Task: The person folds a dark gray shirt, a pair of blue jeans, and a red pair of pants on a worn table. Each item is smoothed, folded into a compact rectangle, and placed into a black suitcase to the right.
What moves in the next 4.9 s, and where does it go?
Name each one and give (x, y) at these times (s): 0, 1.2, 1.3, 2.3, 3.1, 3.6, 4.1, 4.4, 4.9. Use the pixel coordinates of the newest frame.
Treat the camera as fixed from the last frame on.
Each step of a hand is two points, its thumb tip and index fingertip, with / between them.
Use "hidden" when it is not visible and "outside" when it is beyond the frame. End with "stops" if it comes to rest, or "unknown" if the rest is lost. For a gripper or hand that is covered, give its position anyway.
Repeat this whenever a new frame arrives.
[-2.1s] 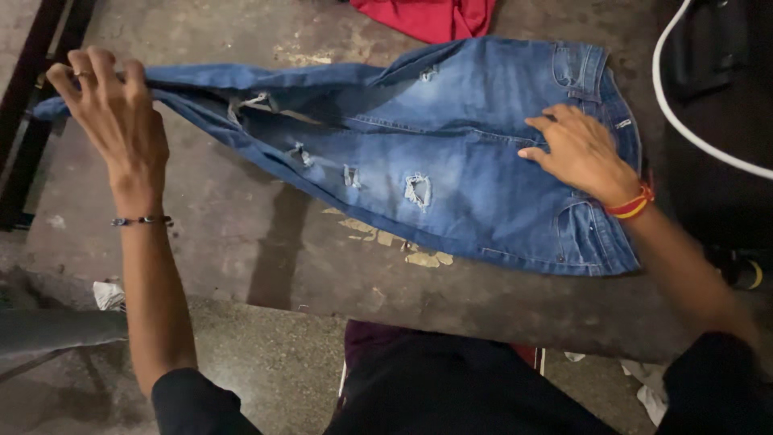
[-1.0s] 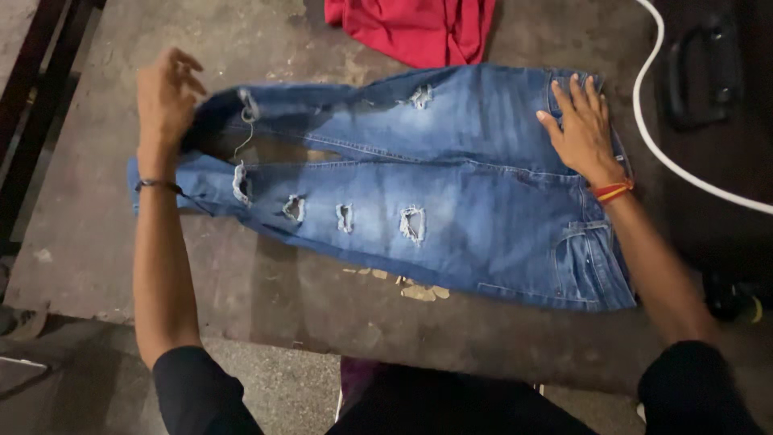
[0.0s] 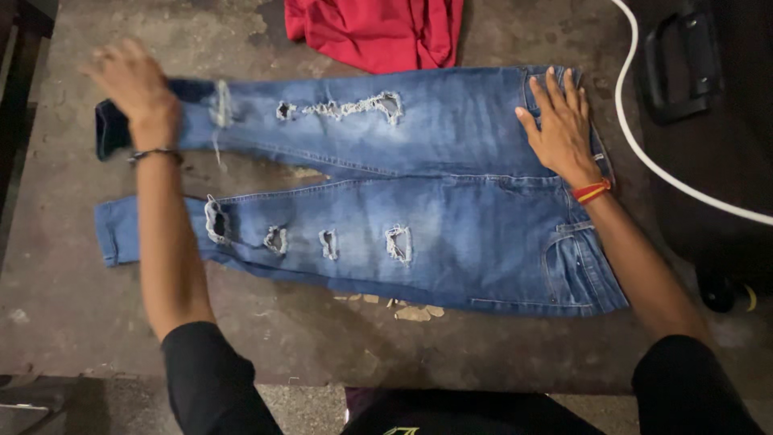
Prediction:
ripped blue jeans: (393, 193) (399, 195) (394, 195) (387, 214) (399, 201) (389, 207) (392, 216) (398, 216) (396, 206)
left hand: (148, 76)/(139, 48) (422, 207)/(413, 171) (428, 255)/(419, 210) (350, 302)/(336, 274) (172, 244)/(154, 220) (163, 248)/(132, 222) (187, 265)/(155, 256) (387, 325)/(382, 287) (389, 311)/(401, 279)
right hand: (519, 111)/(536, 80) (526, 117)/(541, 89) (525, 120)/(540, 91) (440, 220)/(450, 167) (233, 273)/(210, 232) (281, 301)/(260, 255) (444, 315)/(401, 285) (505, 323)/(469, 290) (601, 319)/(578, 281)

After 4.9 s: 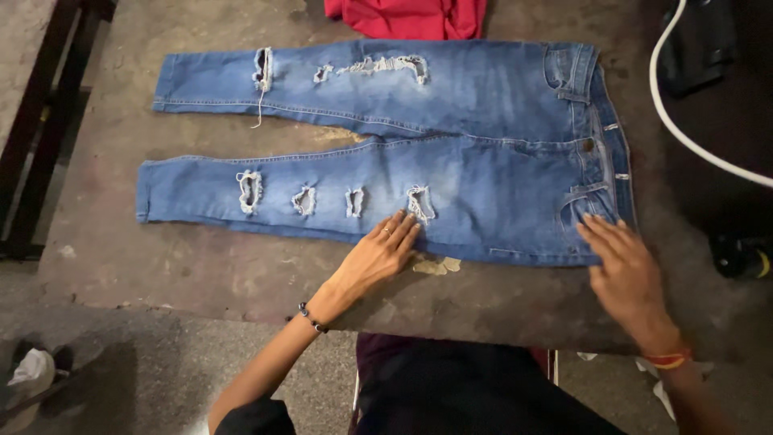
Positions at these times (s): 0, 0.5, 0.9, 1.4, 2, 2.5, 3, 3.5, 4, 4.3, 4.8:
ripped blue jeans: (411, 151) (411, 126) (420, 108) (419, 93) (414, 97) (409, 98) (399, 102) (397, 97) (403, 98) (407, 108) (403, 111)
left hand: (401, 250)/(413, 220) (362, 187)/(382, 166) (377, 66)/(379, 64) (395, 25)/(382, 26) (402, 41)/(383, 36) (398, 42)/(383, 36) (369, 72)/(370, 44) (338, 88)/(329, 58) (329, 89)/(324, 69) (322, 103)/(322, 84) (239, 166)/(232, 126)
right hand: (601, 259)/(580, 222) (666, 173)/(667, 171) (674, 94)/(688, 83) (638, 45)/(645, 44) (612, 54)/(623, 41) (424, 74)/(419, 52) (403, 90)/(400, 57) (400, 111)/(404, 80) (449, 142)/(440, 109) (457, 155)/(440, 125) (481, 93)/(484, 73)

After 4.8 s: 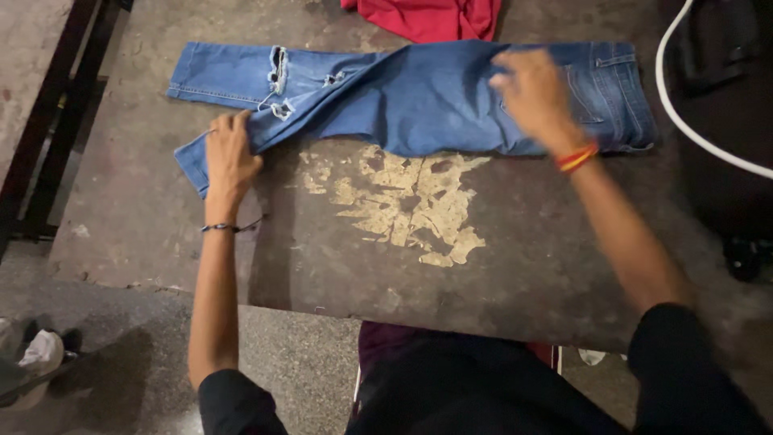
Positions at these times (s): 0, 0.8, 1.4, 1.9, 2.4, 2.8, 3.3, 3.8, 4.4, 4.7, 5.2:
ripped blue jeans: (417, 103) (428, 113) (440, 113) (455, 110) (455, 109) (443, 113) (428, 115) (427, 110) (502, 107) (510, 99) (513, 106)
left hand: (252, 153)/(246, 113) (347, 127)/(317, 151) (422, 130)/(405, 61) (418, 144)/(431, 87) (411, 147)/(430, 112) (418, 153)/(429, 115) (325, 121)/(291, 100) (262, 94)/(265, 90) (458, 80)/(449, 67) (509, 137)/(526, 110) (436, 90)/(433, 68)
right hand: (496, 86)/(500, 66) (559, 71)/(568, 48) (553, 108)/(559, 66) (646, 75)/(679, 27) (606, 81)/(616, 47) (451, 98)/(454, 69) (430, 105)/(444, 66) (423, 103)/(427, 64) (418, 129)/(417, 96) (433, 139)/(461, 106) (423, 141)/(419, 119)

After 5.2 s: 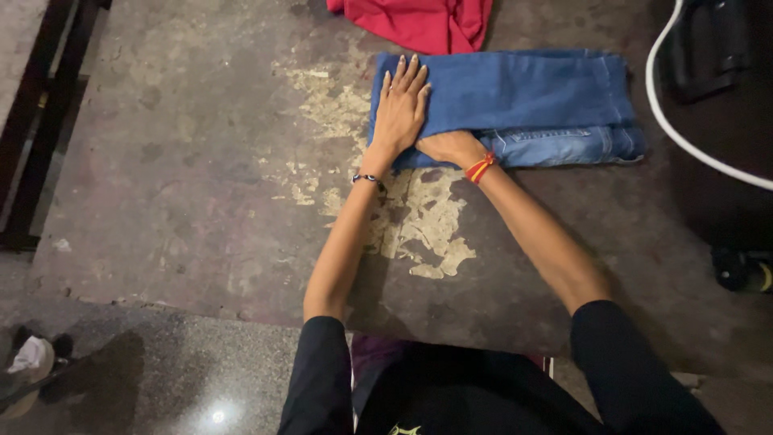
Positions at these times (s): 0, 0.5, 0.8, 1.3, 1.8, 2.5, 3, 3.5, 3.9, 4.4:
left hand: (427, 90)/(424, 67) (426, 89)/(422, 64) (432, 90)/(420, 59) (443, 100)/(418, 60) (445, 102)/(420, 62) (442, 103)/(417, 62) (433, 110)/(420, 66) (434, 110)/(419, 65) (439, 107)/(416, 65) (435, 102)/(415, 67)
right hand: (414, 141)/(410, 119) (422, 141)/(426, 132) (440, 133)/(440, 122) (501, 131)/(519, 120) (624, 66)/(608, 66) (605, 76)/(618, 56) (411, 89)/(421, 55) (419, 102)/(432, 61) (443, 104)/(463, 58) (517, 92)/(551, 54)

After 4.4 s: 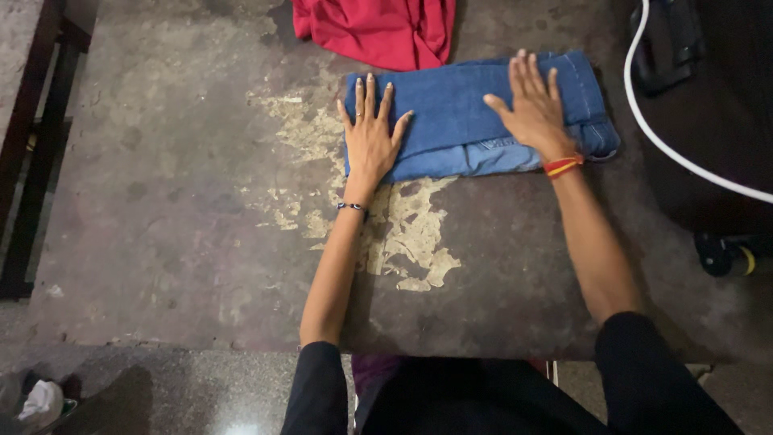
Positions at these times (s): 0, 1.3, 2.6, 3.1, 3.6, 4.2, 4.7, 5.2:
ripped blue jeans: (479, 116) (483, 119) (479, 137) (470, 166) (472, 171) (473, 175) stops
left hand: (408, 116)/(386, 84) (380, 118)/(343, 96) (475, 118)/(486, 92) (492, 119)/(499, 99) (492, 128)/(502, 109) (491, 157)/(517, 109) (500, 153)/(504, 119) (492, 157)/(501, 128)
right hand: (487, 97)/(515, 58) (471, 108)/(492, 67) (451, 186)/(446, 155) (466, 215)/(457, 190) (483, 219)/(472, 198) (533, 206)/(531, 186) (529, 155)/(524, 142) (486, 170)/(502, 130)

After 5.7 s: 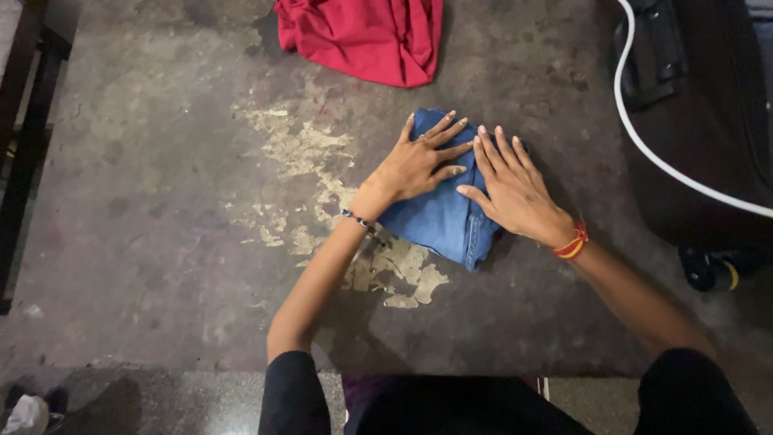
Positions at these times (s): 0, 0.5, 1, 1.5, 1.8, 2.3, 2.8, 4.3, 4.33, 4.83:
ripped blue jeans: (449, 190) (448, 188) (446, 190) (454, 188) (453, 192) (447, 210) (453, 232) (485, 310) (488, 309) (519, 260)
left hand: (456, 173)/(470, 141) (453, 169)/(467, 136) (451, 157)/(454, 119) (469, 140)/(454, 110) (469, 139)/(447, 114) (453, 158)/(425, 138) (444, 184)/(420, 167) (453, 294)/(478, 225) (452, 297)/(479, 233) (468, 280)/(479, 218)
right hand: (461, 191)/(479, 138) (458, 204)/(477, 140) (462, 196)/(471, 149) (447, 249)/(443, 199) (451, 246)/(448, 195) (451, 210)/(462, 153) (443, 210)/(448, 155) (501, 293)/(514, 247) (503, 296)/(512, 246) (557, 266)/(533, 215)

